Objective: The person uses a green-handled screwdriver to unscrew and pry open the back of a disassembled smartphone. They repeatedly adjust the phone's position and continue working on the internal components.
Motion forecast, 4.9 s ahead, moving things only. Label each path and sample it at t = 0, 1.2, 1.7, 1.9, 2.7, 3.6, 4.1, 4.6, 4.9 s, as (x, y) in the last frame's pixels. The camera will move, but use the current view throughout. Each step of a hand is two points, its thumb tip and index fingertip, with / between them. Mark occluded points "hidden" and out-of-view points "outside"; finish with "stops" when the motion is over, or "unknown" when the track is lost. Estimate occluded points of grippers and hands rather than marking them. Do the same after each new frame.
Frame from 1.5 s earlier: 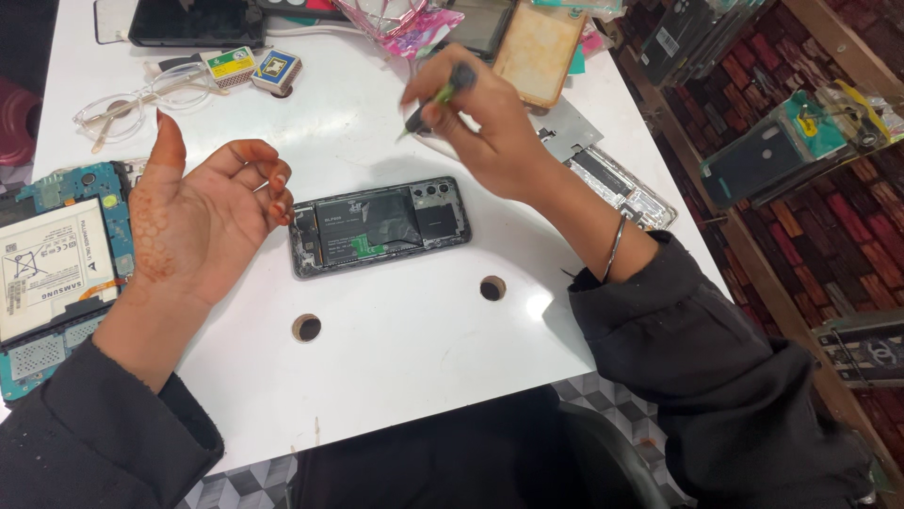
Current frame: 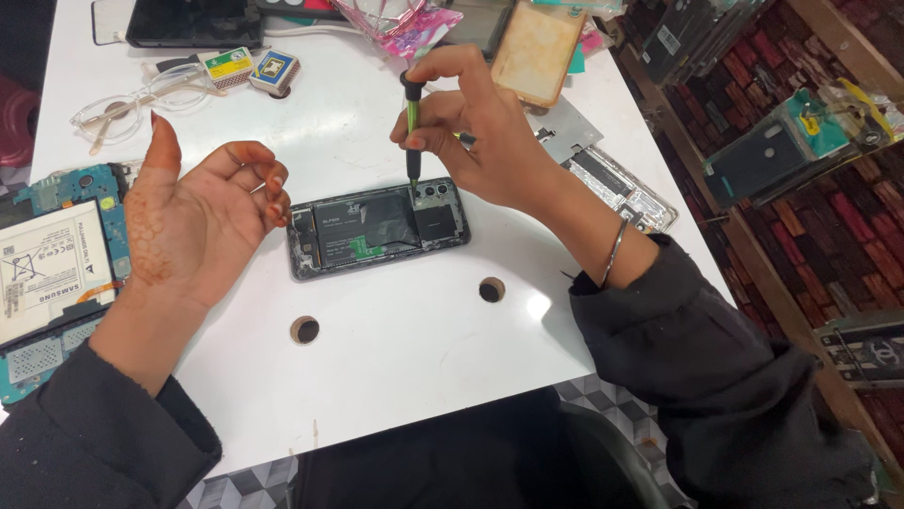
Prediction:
green and black screwdriver: (412, 130) (413, 149) (410, 155) (412, 159) (415, 148) stops
left hand: (145, 120)/(259, 170) (219, 159)/(213, 164) (199, 188)/(217, 169) (204, 192)/(231, 166) (218, 190)/(235, 181) (231, 189)/(234, 186) (193, 189)/(202, 182) (193, 200)/(201, 192) (200, 196)/(207, 189)
right hand: (408, 134)/(428, 85) (410, 140)/(430, 108) (392, 159)/(425, 108) (400, 152)/(434, 116) (394, 161)/(434, 100) (396, 137)/(422, 100) (394, 155)/(431, 93) (406, 131)/(425, 97) (394, 149)/(426, 94)

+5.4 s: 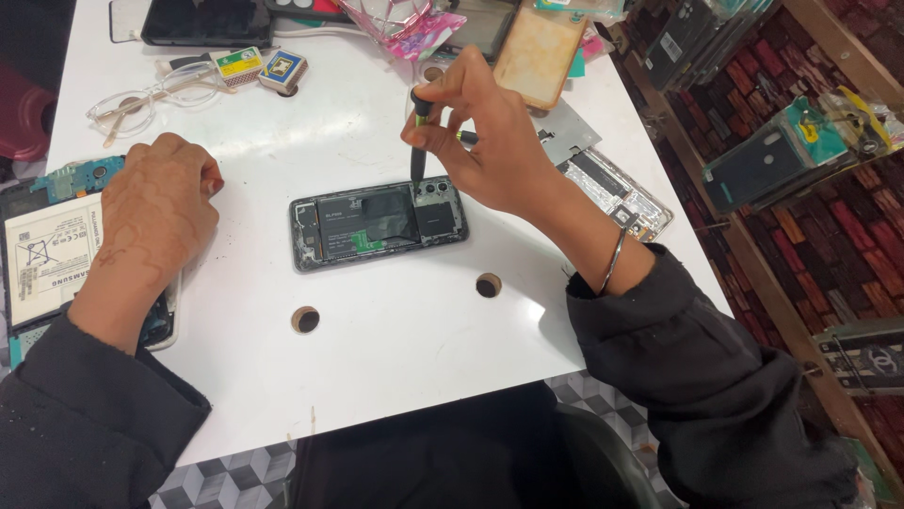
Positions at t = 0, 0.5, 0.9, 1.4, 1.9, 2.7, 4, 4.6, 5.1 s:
green and black screwdriver: (420, 139) (417, 140) (422, 144) (421, 141) (423, 140) (418, 143) (410, 161) (399, 199) (391, 227)
left hand: (204, 188)/(213, 185) (201, 193)/(210, 184) (203, 198)/(207, 172) (238, 183)/(239, 173) (325, 205)/(310, 205) (321, 225)/(349, 209) (349, 234)/(347, 222) (352, 238)/(355, 230) (359, 243)/(362, 239)
right hand: (408, 130)/(426, 91) (399, 132)/(428, 98) (400, 154)/(438, 98) (409, 130)/(433, 102) (397, 158)/(434, 97) (397, 160)/(423, 108) (410, 169)/(368, 155) (380, 217)/(346, 210) (400, 226)/(360, 224)

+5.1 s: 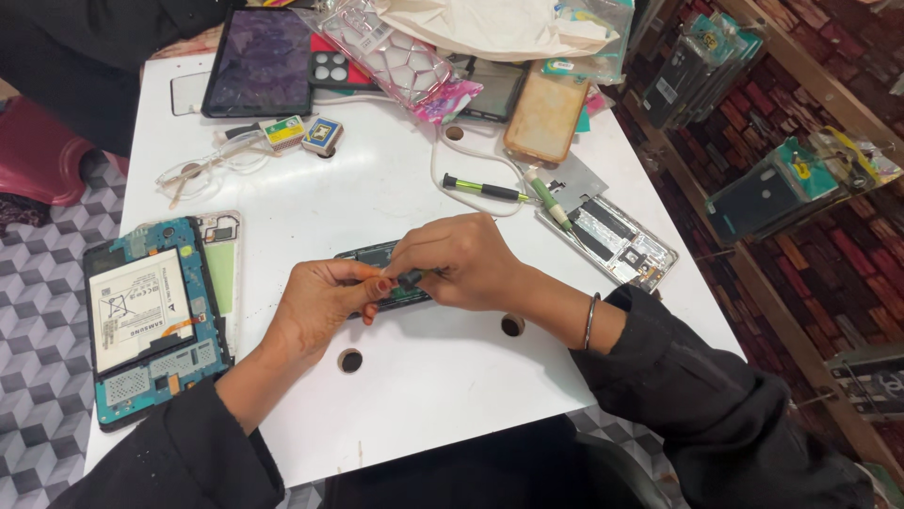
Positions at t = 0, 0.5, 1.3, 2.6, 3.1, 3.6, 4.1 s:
green and black screwdriver: (421, 274) (430, 264) (485, 188) (485, 232) stops
left hand: (389, 287)/(391, 284) (383, 272)/(392, 283) (419, 307)/(412, 261) (433, 313)/(426, 250) stops
right hand: (428, 273)/(395, 273) (424, 268)/(399, 263) (462, 213)/(458, 208) (478, 261)/(491, 252) (480, 260)/(499, 247) (480, 265)/(468, 260) (482, 267)/(467, 261)

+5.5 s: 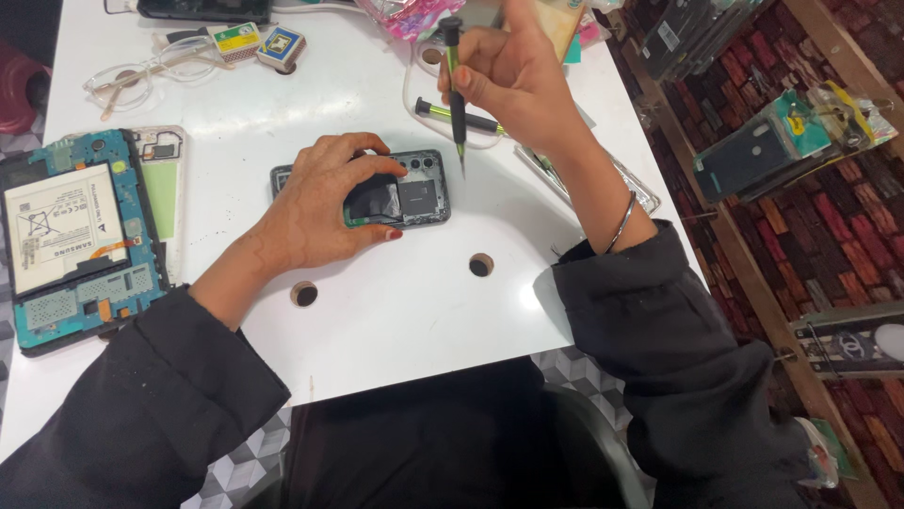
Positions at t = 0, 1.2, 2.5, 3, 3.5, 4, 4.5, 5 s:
green and black screwdriver: (456, 96) (440, 128) (425, 162) (445, 155) (444, 159) (447, 152) (430, 170) (429, 163)
black smartphone with back removed: (363, 195) (364, 197) (352, 202) (350, 202) (350, 204) stops
left hand: (393, 241)/(400, 179) (395, 243)/(398, 179) (410, 239)/(426, 203) stops
right hand: (463, 82)/outside (441, 110)/(454, 70) (439, 170)/(423, 120) (444, 163)/(472, 117) (444, 154)/(474, 124) (439, 161)/(480, 123) (429, 174)/(449, 142) (410, 203)/(438, 135)

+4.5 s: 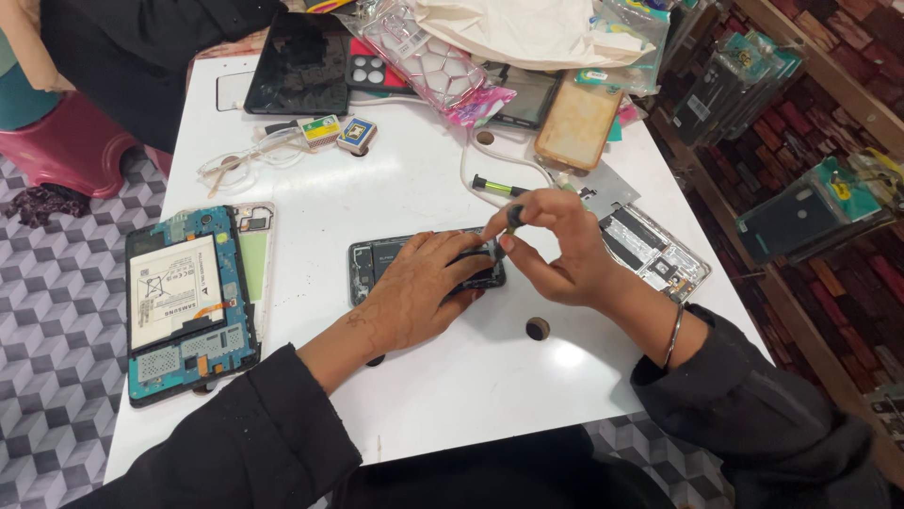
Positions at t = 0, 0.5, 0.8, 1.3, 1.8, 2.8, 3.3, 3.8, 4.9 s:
green and black screwdriver: (506, 235) (503, 228) (500, 230) (498, 228) (504, 225) (513, 220) (520, 221) (511, 209) (508, 214)
left hand: (474, 299)/(489, 265) (476, 298)/(491, 261) (476, 301)/(489, 267) (475, 300)/(488, 266) (476, 301)/(489, 265) (476, 298)/(486, 264) (387, 215)/(424, 188) (305, 215)/(313, 213) (314, 216)/(321, 216)
right hand: (503, 237)/(524, 211) (483, 262)/(513, 205) (499, 240)/(506, 208) (495, 242)/(509, 203) (501, 248)/(521, 205) (510, 225)/(538, 185) (515, 222)/(550, 192) (512, 222)/(531, 175) (499, 229)/(526, 182)

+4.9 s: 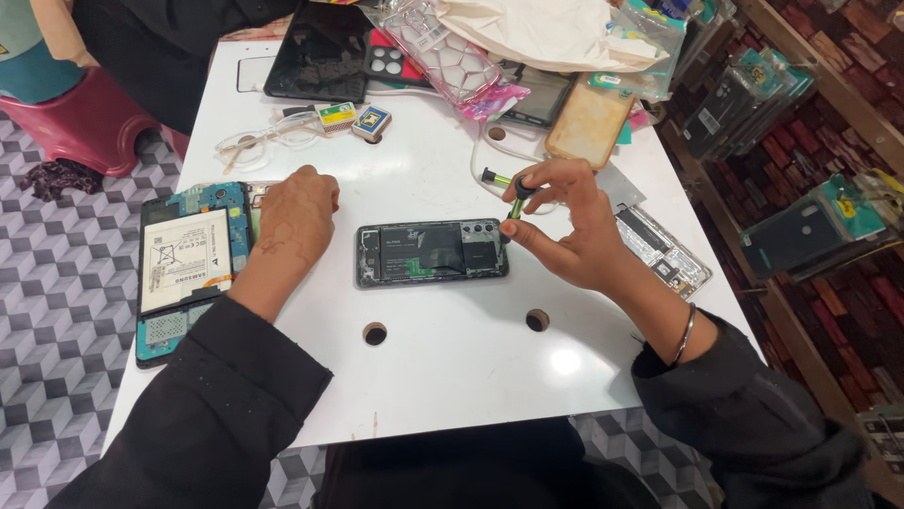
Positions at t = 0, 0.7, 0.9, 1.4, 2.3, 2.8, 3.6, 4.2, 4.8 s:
green and black screwdriver: (514, 212) (517, 211) (518, 210) (510, 197) (492, 278) (484, 225) (456, 220) (501, 197) (504, 196)
black smartphone with back removed: (431, 253) (431, 253) (431, 253) (431, 253) (431, 253) (431, 253) (431, 253) (515, 259) (515, 260)
left hand: (322, 206)/(329, 207) (345, 211)/(349, 197) (345, 216)/(349, 197) (351, 222)/(359, 205) (467, 263)/(468, 259) (454, 249)/(464, 238) (437, 228)/(439, 218) (464, 311)/(460, 241) (470, 301)/(461, 251)
right hand: (504, 227)/(534, 182) (513, 221)/(540, 182) (502, 231)/(544, 177) (498, 225)/(508, 157) (501, 264)/(477, 252) (475, 233)/(473, 223) (471, 226)/(461, 205) (481, 184)/(485, 174) (482, 181)/(486, 174)

